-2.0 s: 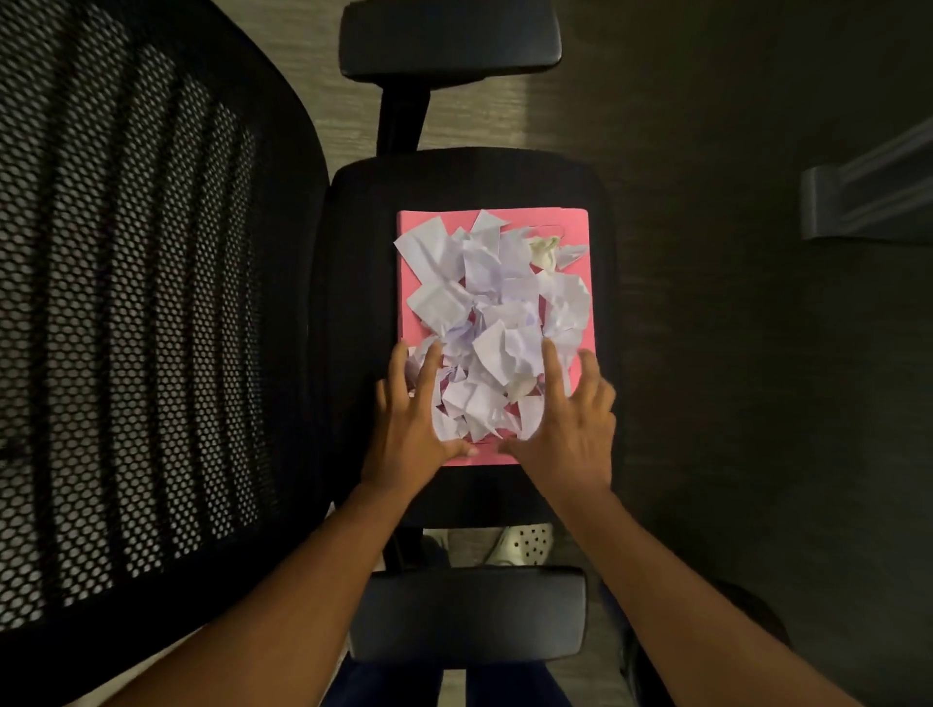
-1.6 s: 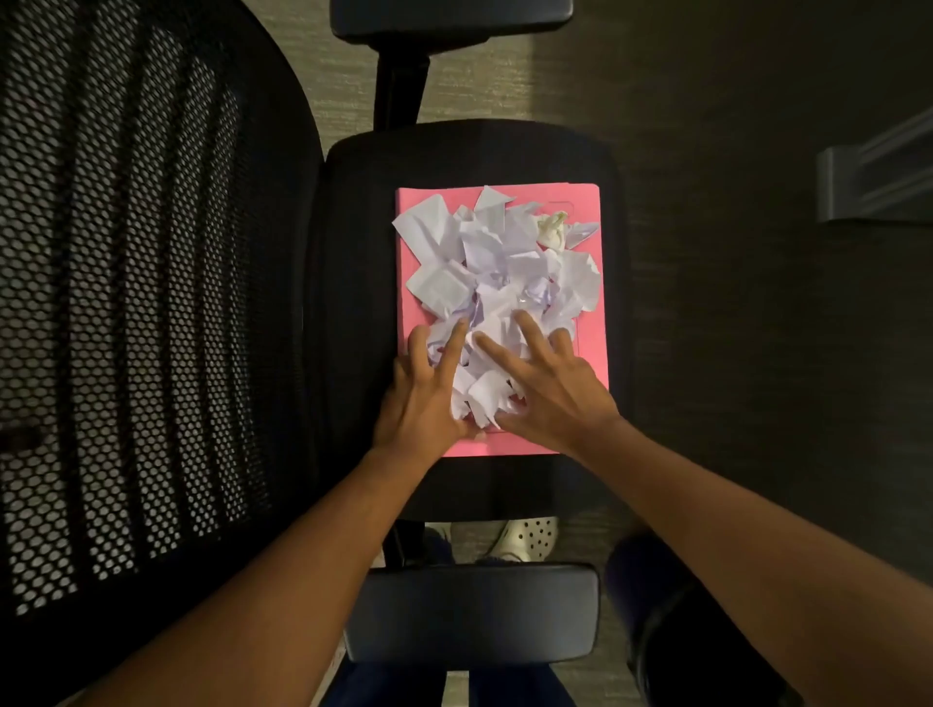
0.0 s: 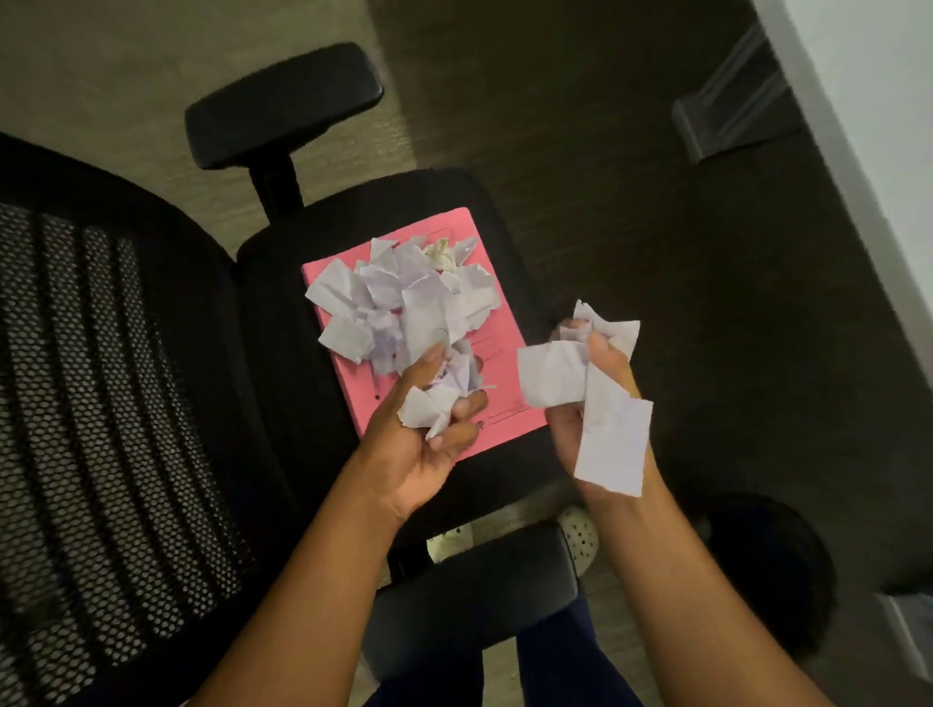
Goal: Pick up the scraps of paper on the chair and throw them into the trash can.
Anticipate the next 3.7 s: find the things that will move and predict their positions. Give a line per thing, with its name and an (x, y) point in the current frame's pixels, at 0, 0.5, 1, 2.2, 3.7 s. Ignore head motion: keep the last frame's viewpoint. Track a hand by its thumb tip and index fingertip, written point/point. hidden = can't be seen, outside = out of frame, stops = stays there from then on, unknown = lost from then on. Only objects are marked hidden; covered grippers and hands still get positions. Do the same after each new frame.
handful of white paper scraps: (354, 303) (354, 303) (354, 303) (354, 303) (388, 323)
handful of white paper scraps: (426, 309) (426, 309) (426, 309) (426, 309) (435, 334)

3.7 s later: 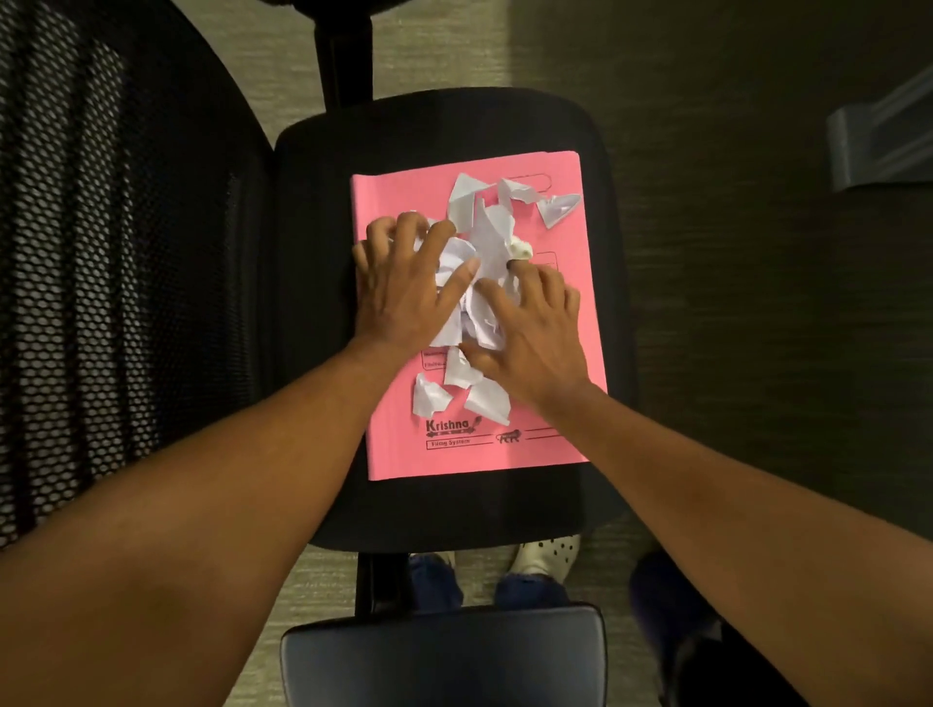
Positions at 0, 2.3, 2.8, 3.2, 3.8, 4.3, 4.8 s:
handful of white paper scraps: (493, 303) outside hidden hidden hidden hidden hidden
handful of white paper scraps: (462, 388) (462, 388) (462, 388) (462, 388) (462, 388) (462, 388) (466, 347)
right hand: (461, 332)/(484, 286) outside unknown

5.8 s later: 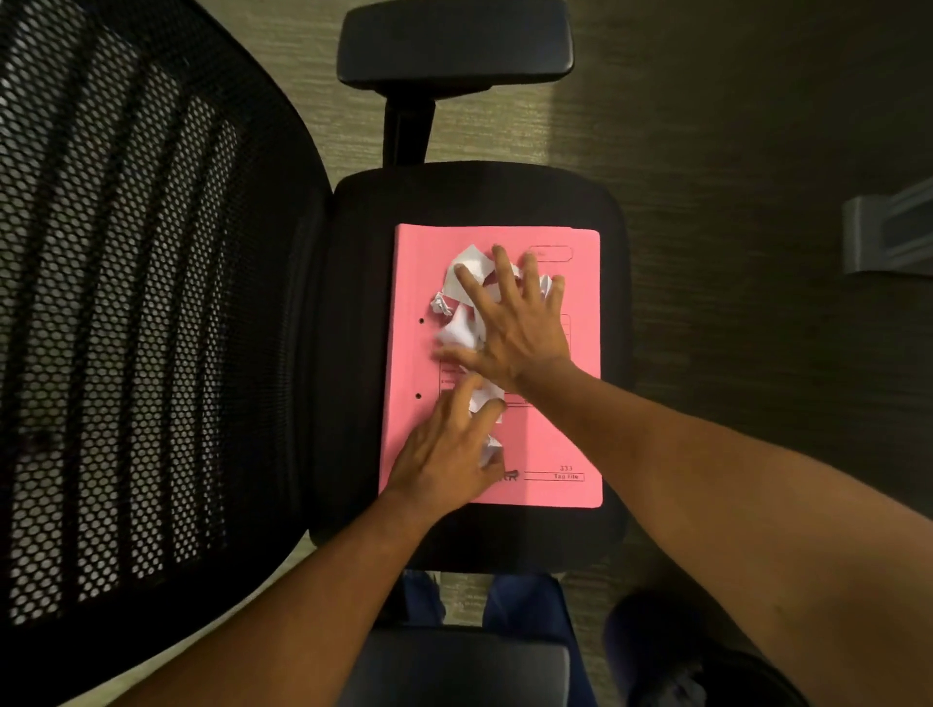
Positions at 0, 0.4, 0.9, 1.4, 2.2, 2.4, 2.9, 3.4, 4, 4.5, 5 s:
handful of white paper scraps: (484, 405) (486, 400) (494, 391) (501, 336) (456, 321) (445, 319) (552, 379) outside outside hidden hidden
handful of white paper scraps: (485, 294) (493, 300) (555, 293) (602, 338) (567, 365) (571, 366) (668, 449) outside outside hidden hidden
left hand: (499, 461)/(494, 406) (498, 434)/(491, 391) (504, 404)/(508, 362) (509, 347)/(510, 336) (460, 318)/(447, 300) (460, 313)/(454, 313) (579, 411)/(581, 372) outside outside outside outside
right hand: (440, 340)/(466, 269) (493, 322)/(482, 285) (537, 269)/(530, 284) (589, 304)/(578, 317) (549, 329)/(550, 349) (568, 330)/(542, 333) (700, 414)/(647, 389) outside outside outside outside

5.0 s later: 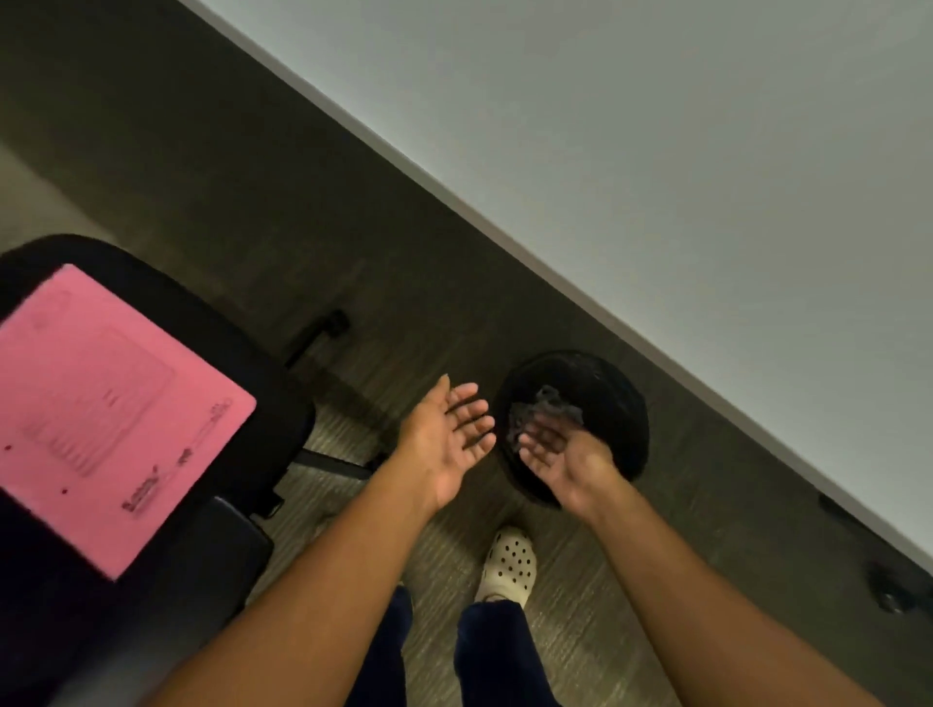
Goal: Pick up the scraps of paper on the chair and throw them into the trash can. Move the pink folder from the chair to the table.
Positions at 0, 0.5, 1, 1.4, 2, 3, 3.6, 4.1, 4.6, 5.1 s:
pink folder: (95, 413) (95, 413) (158, 409) (69, 304) outside outside outside outside outside outside
left hand: (449, 380)/(481, 392) (15, 360)/(63, 374) (48, 479)/(52, 483) outside outside outside outside outside outside outside
right hand: (555, 425)/(532, 422) (210, 359)/(213, 354) (193, 392)/(210, 366) (49, 272)/(71, 229) outside outside outside outside outside outside

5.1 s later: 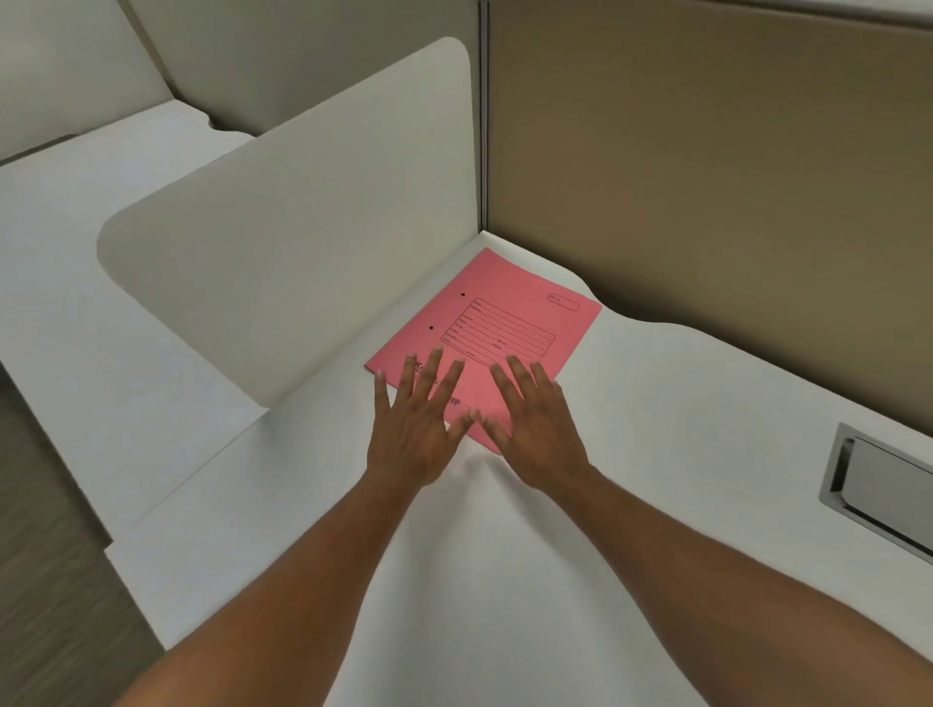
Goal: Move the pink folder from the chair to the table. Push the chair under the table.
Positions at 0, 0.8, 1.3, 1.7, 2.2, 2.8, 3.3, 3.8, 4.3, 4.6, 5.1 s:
left hand: (472, 411)/(454, 357) outside unknown
right hand: (478, 416)/(498, 368) outside unknown

